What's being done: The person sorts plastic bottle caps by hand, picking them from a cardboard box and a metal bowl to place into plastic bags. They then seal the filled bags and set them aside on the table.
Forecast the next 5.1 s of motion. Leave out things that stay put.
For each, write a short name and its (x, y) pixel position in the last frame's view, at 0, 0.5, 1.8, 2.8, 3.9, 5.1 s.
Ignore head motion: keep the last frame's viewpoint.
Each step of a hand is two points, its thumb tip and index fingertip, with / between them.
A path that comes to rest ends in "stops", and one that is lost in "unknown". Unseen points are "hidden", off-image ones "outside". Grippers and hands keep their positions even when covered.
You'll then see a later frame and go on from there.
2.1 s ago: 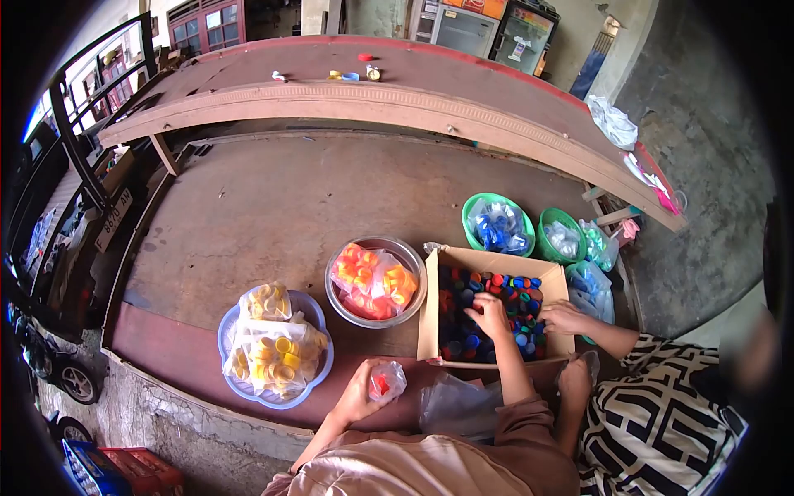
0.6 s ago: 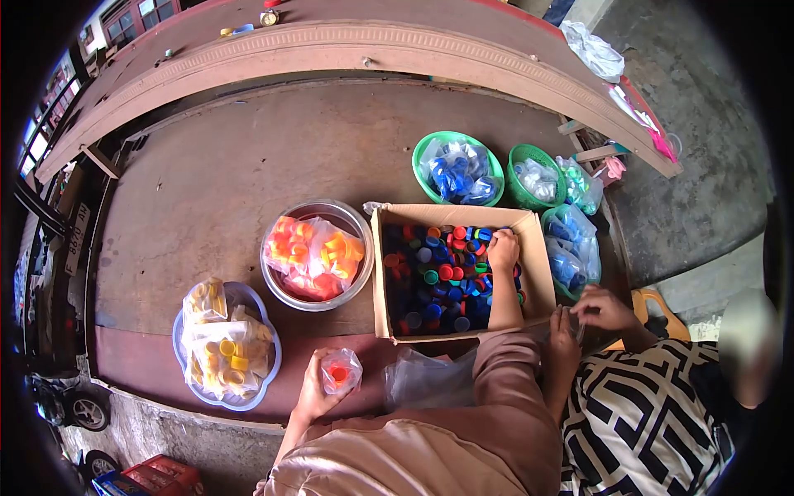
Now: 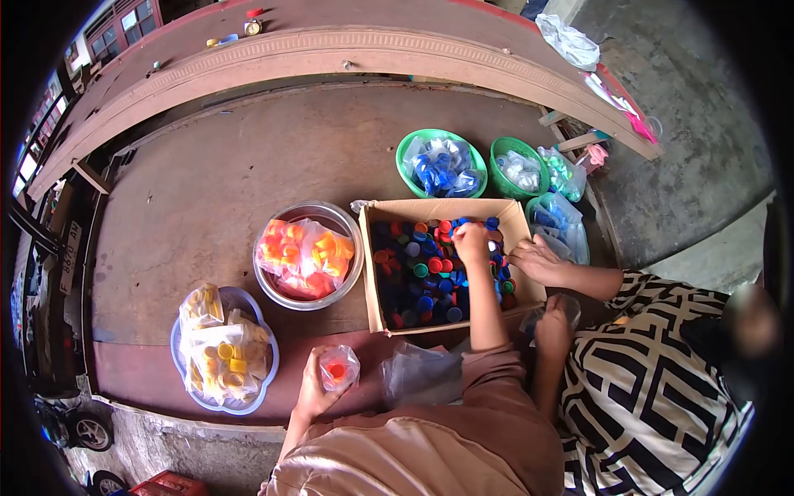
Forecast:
clear plastic bag of red bottle caps: (337, 368) (336, 370) (342, 371) (339, 371) (340, 369) (312, 331)
left hand: (352, 380)/(331, 350) (353, 384)/(332, 349) (355, 382)/(336, 353) (351, 382)/(332, 352) (352, 382)/(333, 350) (324, 368)/(319, 317)
right hand: (455, 235)/(459, 235) (353, 357)/(352, 352) (420, 244)/(442, 229) (479, 245)/(482, 233) (436, 246)/(442, 238) (326, 279)/(323, 250)

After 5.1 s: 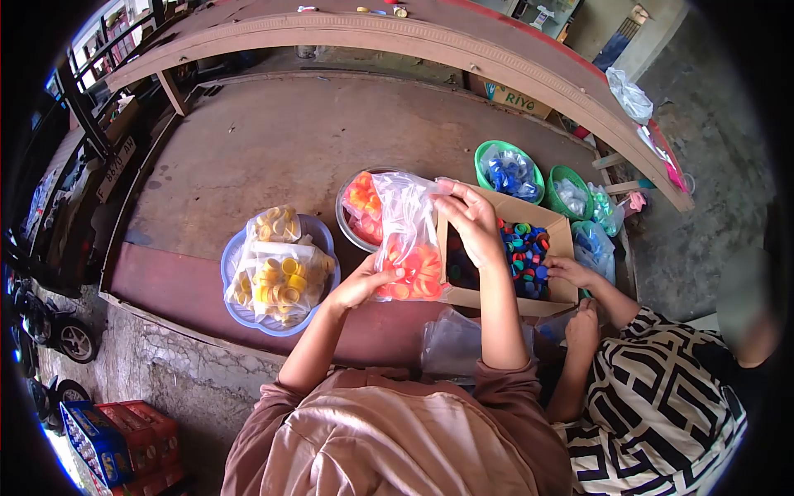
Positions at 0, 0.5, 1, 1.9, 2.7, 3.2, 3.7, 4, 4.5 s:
clear plastic bag of red bottle caps: (407, 248) (391, 278) (376, 304) (396, 302) (396, 297) stops
left hand: (407, 282)/(408, 245) (393, 292)/(401, 279) (373, 322)/(377, 312) (393, 312)/(391, 298) (394, 306)/(392, 293) stops
right hand: (440, 202)/(439, 184) (409, 273)/(414, 267) (499, 242)/(512, 233) (502, 214)/(510, 213) (493, 237)/(505, 230) (459, 255)/(466, 230) (458, 252)/(473, 226) (502, 243)/(508, 228) (453, 248)/(455, 232)

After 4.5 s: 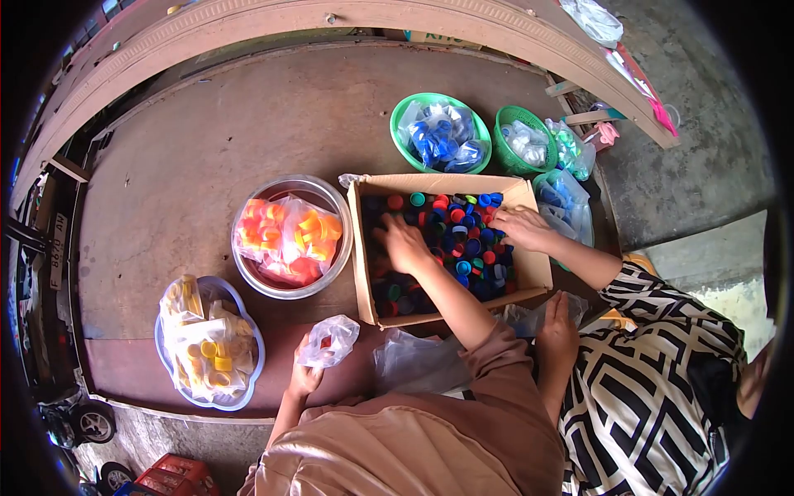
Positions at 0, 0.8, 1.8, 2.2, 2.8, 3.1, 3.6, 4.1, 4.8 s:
clear plastic bag of red bottle caps: (329, 341) (330, 341) (324, 340) (324, 339) (327, 350) (329, 360) (332, 349) stops
left hand: (328, 355)/(327, 341) (326, 355)/(325, 338) (321, 353)/(321, 338) (326, 353)/(322, 337) (333, 363)/(323, 337) (337, 371)/(328, 345) (331, 364)/(321, 337) stops
right hand: (382, 256)/(381, 235) (412, 296)/(404, 270) (403, 255)/(399, 233) (415, 279)/(416, 272) (338, 364)/(337, 355) (331, 365)/(332, 356) (403, 222)/(399, 204) (413, 230)/(415, 203) (399, 224)/(393, 201)

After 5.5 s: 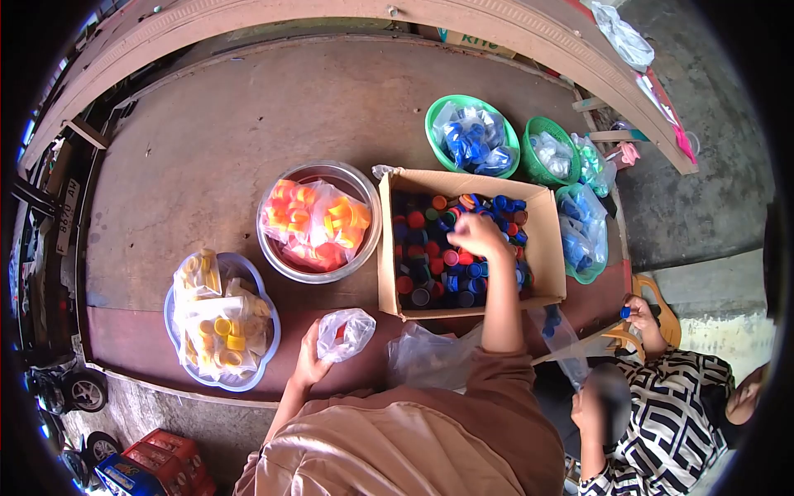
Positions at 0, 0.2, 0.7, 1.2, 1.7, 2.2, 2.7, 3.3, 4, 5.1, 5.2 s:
right hand: (450, 238)/(459, 234) (464, 300)/(469, 300) (465, 238)/(461, 230) (468, 298)/(473, 292) (495, 244)/(501, 240) (484, 271)/(504, 270) (505, 238)/(518, 228) (485, 262)/(494, 247) (513, 254)/(530, 238) (439, 270)/(437, 253) (464, 259)/(461, 243)

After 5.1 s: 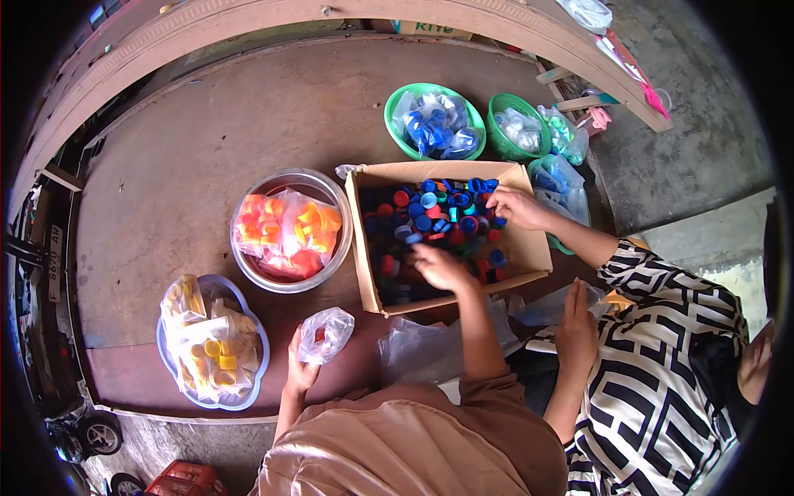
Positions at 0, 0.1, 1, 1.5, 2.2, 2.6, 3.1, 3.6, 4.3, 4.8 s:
clear plastic bag of red bottle caps: (324, 335) (321, 335) (327, 334) (325, 333) (332, 345) (327, 381) (343, 367) (330, 398) (323, 372) (319, 381)
left hand: (324, 354)/(315, 325) (322, 352)/(313, 325) (326, 351)/(316, 323) (326, 350)/(318, 323) (333, 365)/(321, 337) (334, 381)/(324, 369) (314, 387)/(310, 378) (318, 405)/(314, 390) (313, 408)/(297, 405) (310, 406)/(306, 397)
right hand: (417, 261)/(413, 244) (442, 247)/(437, 231) (388, 259)/(379, 241) (434, 245)/(429, 224) (412, 288)/(415, 273) (339, 369)/(344, 367) (393, 331)/(399, 319) (351, 369)/(347, 366) (375, 353)/(366, 289) (378, 357)/(362, 333)

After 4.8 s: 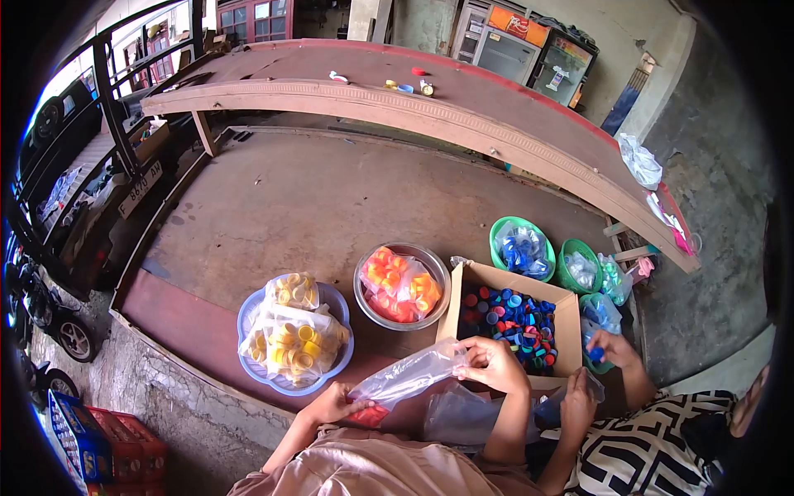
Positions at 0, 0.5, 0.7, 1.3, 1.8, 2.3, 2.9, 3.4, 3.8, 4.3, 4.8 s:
clear plastic bag of red bottle caps: (399, 383) (370, 330) (388, 304) (397, 363) (407, 353) (400, 372) (403, 354) (385, 388) (381, 396) (398, 374) (397, 382)
left hand: (372, 406)/(370, 401) (367, 369)/(373, 369) (372, 335)/(383, 330) (370, 379)/(369, 390) (372, 422)/(372, 398) outside (376, 353)/(374, 341) (381, 348)/(399, 329) (393, 368)/(399, 364) (372, 381)/(383, 357) (365, 364)/(368, 371)
right hand: (459, 371)/(455, 350) (484, 323)/(494, 298) (411, 349)/(411, 332) (418, 379)/(411, 378) (418, 370)/(412, 366) (415, 370)/(410, 362) (425, 369)/(415, 364) (409, 367)/(403, 372) (403, 374)/(397, 380) (429, 369)/(418, 367) (440, 376)/(430, 374)

